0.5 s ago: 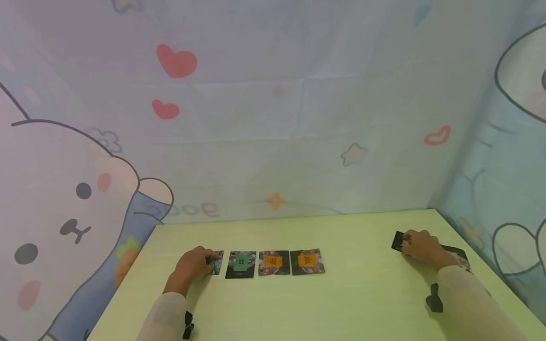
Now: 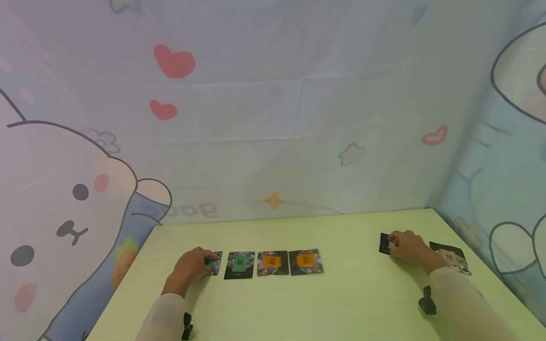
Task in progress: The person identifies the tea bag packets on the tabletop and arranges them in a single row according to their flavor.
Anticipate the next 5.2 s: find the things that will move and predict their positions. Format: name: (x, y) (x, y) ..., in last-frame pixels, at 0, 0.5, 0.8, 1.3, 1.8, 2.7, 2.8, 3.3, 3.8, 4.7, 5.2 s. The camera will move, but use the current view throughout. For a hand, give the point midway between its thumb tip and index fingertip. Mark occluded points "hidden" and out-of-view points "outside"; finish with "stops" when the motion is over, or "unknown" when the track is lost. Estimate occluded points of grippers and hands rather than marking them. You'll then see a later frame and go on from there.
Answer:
black and beige tea bag packet: (394, 245) (385, 246) (380, 247) (365, 250) (351, 254) (336, 259) stops
right hand: (381, 239) (372, 242) (366, 243) (353, 246) (340, 249) (328, 255) (328, 255) (338, 245) (337, 255) (397, 242) (426, 247)

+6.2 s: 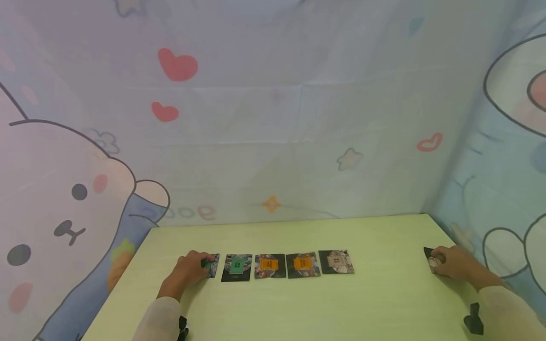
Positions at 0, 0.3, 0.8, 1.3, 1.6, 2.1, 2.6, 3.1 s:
black and beige tea bag packet: (444, 262) (434, 262) (419, 262) (407, 262) (402, 263) (388, 263) (375, 262) (368, 262)
right hand: (420, 255) (413, 256) (398, 257) (387, 258) (382, 259) (369, 259) (357, 260) (351, 259)

